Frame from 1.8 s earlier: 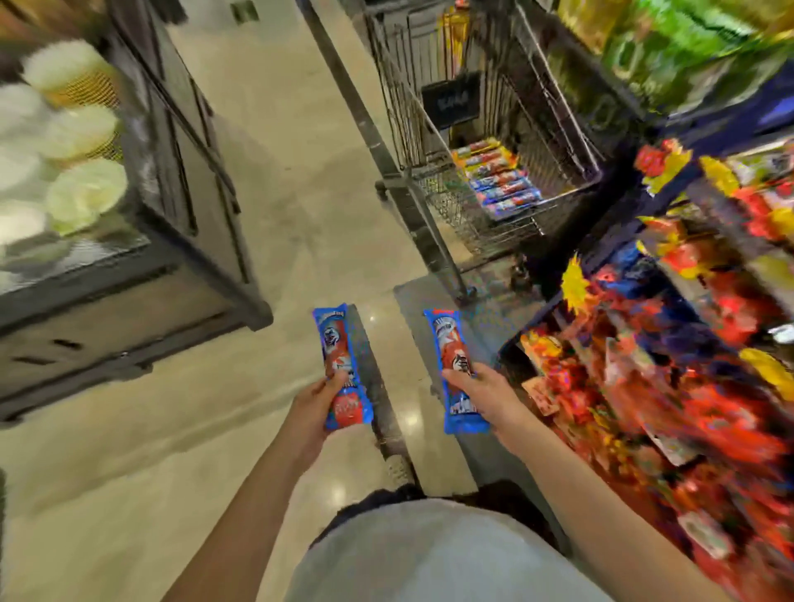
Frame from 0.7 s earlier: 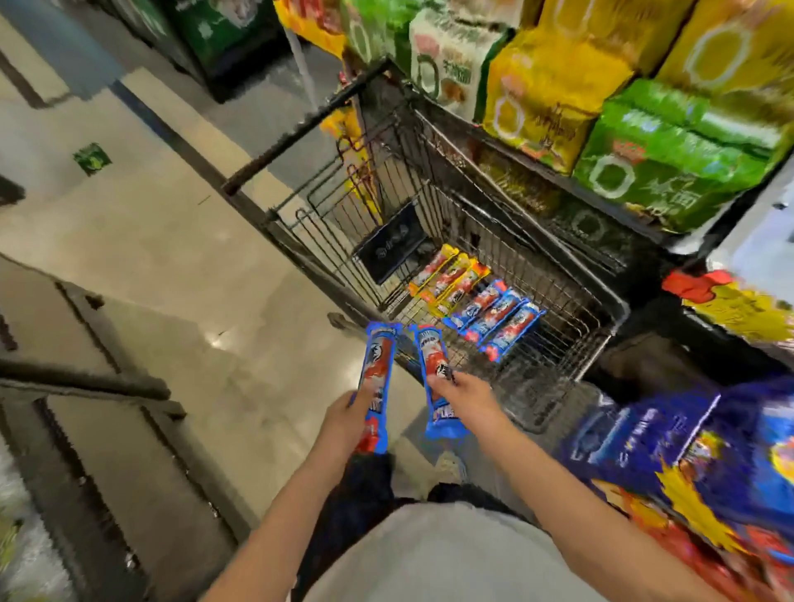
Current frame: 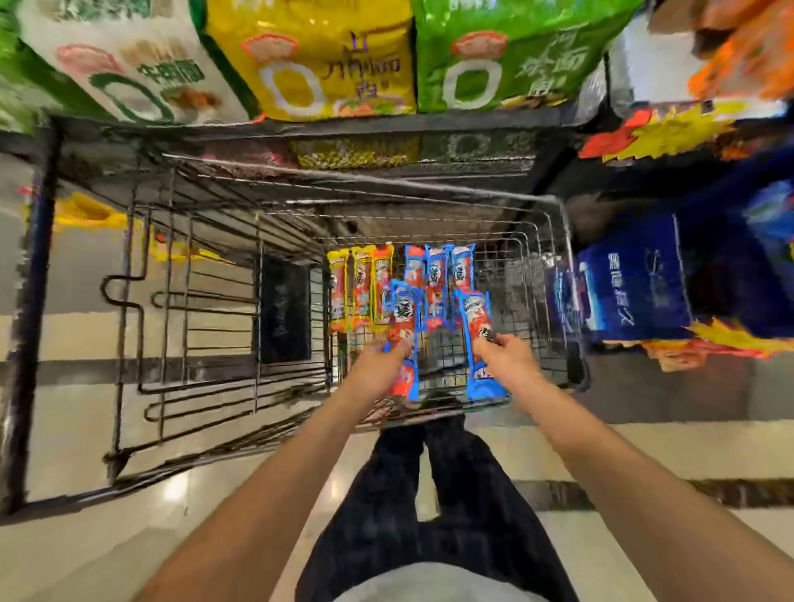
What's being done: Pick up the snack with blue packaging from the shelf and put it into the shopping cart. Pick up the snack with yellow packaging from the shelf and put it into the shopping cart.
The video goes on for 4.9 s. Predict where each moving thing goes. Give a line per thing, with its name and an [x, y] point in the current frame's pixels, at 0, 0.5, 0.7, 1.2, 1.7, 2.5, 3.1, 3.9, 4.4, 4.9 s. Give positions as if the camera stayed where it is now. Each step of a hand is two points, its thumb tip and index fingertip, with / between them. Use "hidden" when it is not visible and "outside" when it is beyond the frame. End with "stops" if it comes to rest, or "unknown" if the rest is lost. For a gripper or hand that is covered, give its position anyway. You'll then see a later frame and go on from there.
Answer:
blue sausage snack pack: [403, 338] [415, 292] [420, 280] [422, 284] [415, 282] stops
blue sausage snack pack: [479, 344] [460, 291] [455, 282] [452, 284] [444, 283] stops
left hand: [408, 341]/[402, 361] [417, 305]/[411, 305] [423, 298]/[408, 297] [424, 299]/[404, 284] [400, 304]/[393, 301] [408, 444]/[402, 459] [667, 527]/[679, 552] outside outside outside
right hand: [471, 344]/[475, 349] [451, 307]/[462, 301] [450, 300]/[463, 295] [442, 298]/[462, 296] [455, 296]/[464, 297] [571, 594]/[565, 585] outside outside outside outside

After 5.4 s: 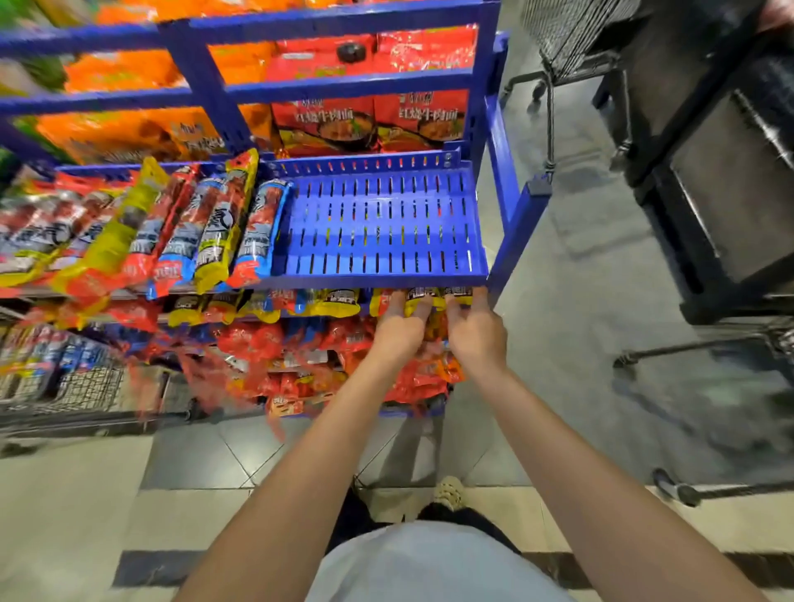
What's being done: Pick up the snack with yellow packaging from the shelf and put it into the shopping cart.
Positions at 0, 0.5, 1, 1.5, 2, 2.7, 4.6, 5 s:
yellow sausage snack pack: [423, 298] [428, 309] [424, 318] [406, 363] [217, 485] outside outside outside
yellow sausage snack pack: [460, 297] [459, 311] [455, 320] [461, 373] [272, 432] [50, 522] outside [20, 338]
left hand: [430, 295]/[411, 286] [423, 305]/[414, 321] [432, 321]/[410, 319] [404, 377]/[402, 377] [199, 500]/[216, 492] outside outside outside
right hand: [452, 297]/[470, 287] [458, 328]/[474, 311] [453, 316]/[464, 325] [438, 412]/[439, 407] [259, 459]/[272, 453] [32, 554]/[49, 532] outside [4, 348]/[27, 345]

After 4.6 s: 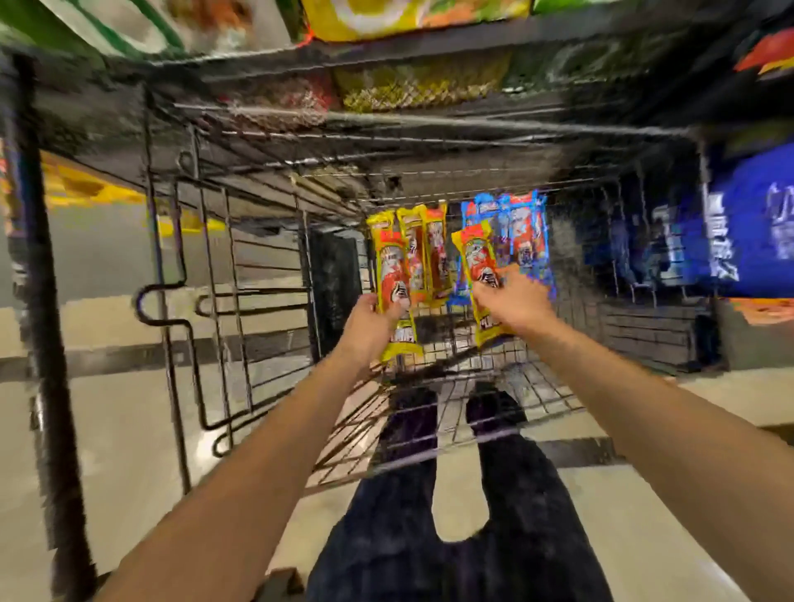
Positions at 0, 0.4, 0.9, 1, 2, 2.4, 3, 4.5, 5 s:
yellow sausage snack pack: [395, 289] [383, 267] [396, 257] [395, 258] [385, 254] stops
yellow sausage snack pack: [481, 281] [454, 256] [451, 251] [449, 252] [442, 248] stops
left hand: [404, 297]/[387, 299] [389, 278]/[378, 278] [401, 272]/[385, 265] [400, 272]/[385, 265] [497, 417]/[485, 421] [707, 549]/[727, 580] outside outside outside
right hand: [468, 280]/[486, 290] [446, 274]/[467, 266] [450, 266]/[456, 252] [445, 267]/[455, 252] [625, 482]/[616, 470] outside outside outside outside

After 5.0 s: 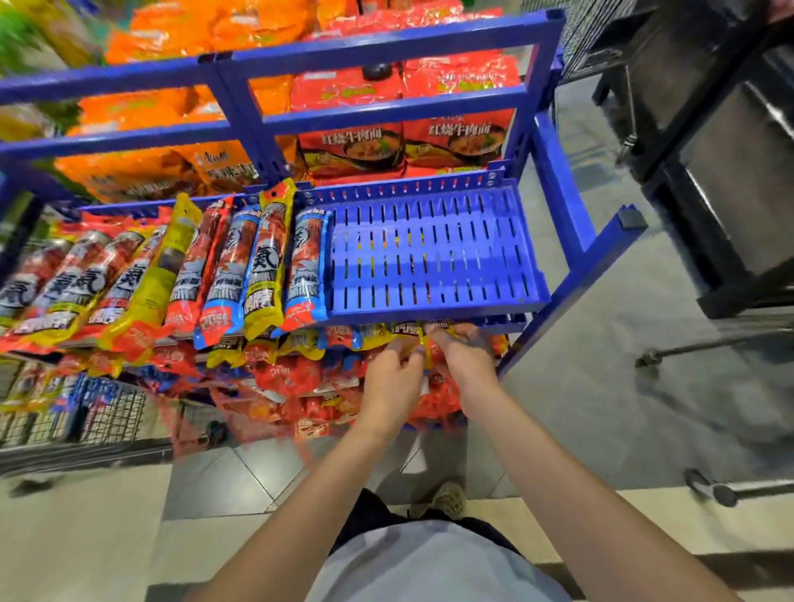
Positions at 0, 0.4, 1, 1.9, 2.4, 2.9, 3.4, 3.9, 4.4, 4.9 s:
yellow sausage snack pack: [404, 333] [415, 343] [416, 365] outside outside outside outside outside [14, 373] [23, 374]
yellow sausage snack pack: [437, 335] [449, 344] [456, 375] [226, 533] [86, 548] outside outside outside [44, 370] [48, 374]
left hand: [416, 348]/[421, 342] [397, 344]/[404, 397] [423, 370]/[423, 371] outside outside outside outside outside [5, 375]/[5, 377] [10, 377]/[16, 375]
right hand: [426, 326]/[439, 331] [443, 325]/[454, 334] [447, 399]/[446, 380] [227, 564]/[232, 543] [64, 564]/[78, 564] outside outside outside [21, 378]/[39, 384] [28, 382]/[46, 384]

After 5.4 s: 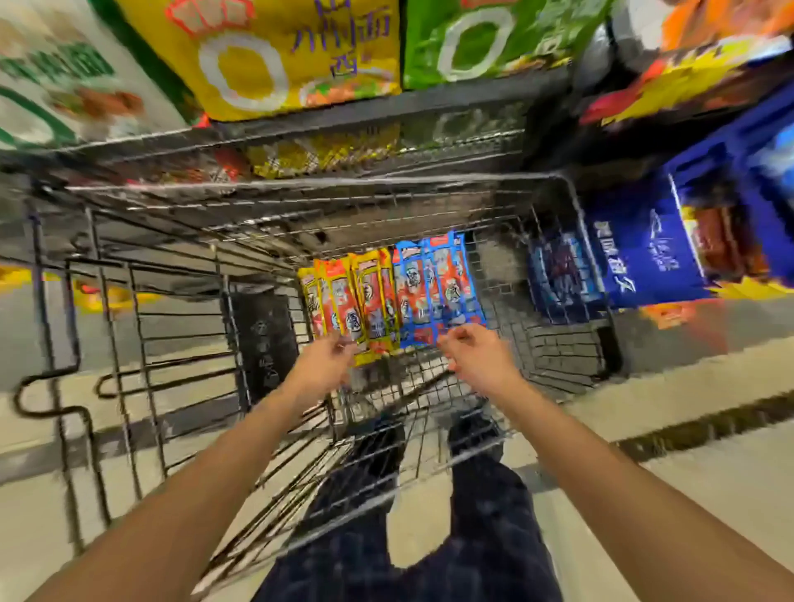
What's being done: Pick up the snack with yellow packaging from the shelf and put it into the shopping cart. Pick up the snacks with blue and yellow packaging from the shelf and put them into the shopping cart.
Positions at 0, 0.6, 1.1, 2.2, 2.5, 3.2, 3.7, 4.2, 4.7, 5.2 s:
left hand: [354, 346]/[354, 347] [514, 442]/[526, 462] outside outside outside outside outside outside outside outside
right hand: [435, 332]/[443, 344] [753, 577]/[743, 579] outside outside outside outside outside outside outside outside

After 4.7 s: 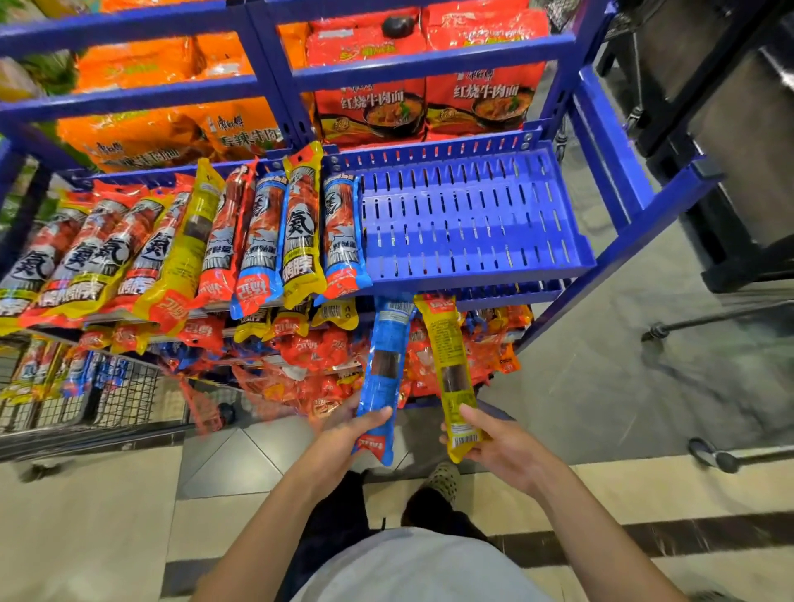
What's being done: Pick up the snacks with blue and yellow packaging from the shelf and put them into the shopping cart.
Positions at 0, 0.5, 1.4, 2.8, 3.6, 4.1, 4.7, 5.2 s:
blue sausage snack pack: [383, 379] [312, 446] outside outside outside outside [11, 371] [88, 357]
yellow sausage snack pack: [452, 375] [401, 433] [72, 537] outside [9, 374] [8, 367] stops
left hand: [395, 414]/[395, 400] [301, 505]/[304, 490] outside outside outside outside outside [66, 369]/[68, 372]
right hand: [458, 412]/[447, 411] [411, 498]/[396, 470] [43, 565]/[50, 564] outside outside/[8, 382] outside outside outside

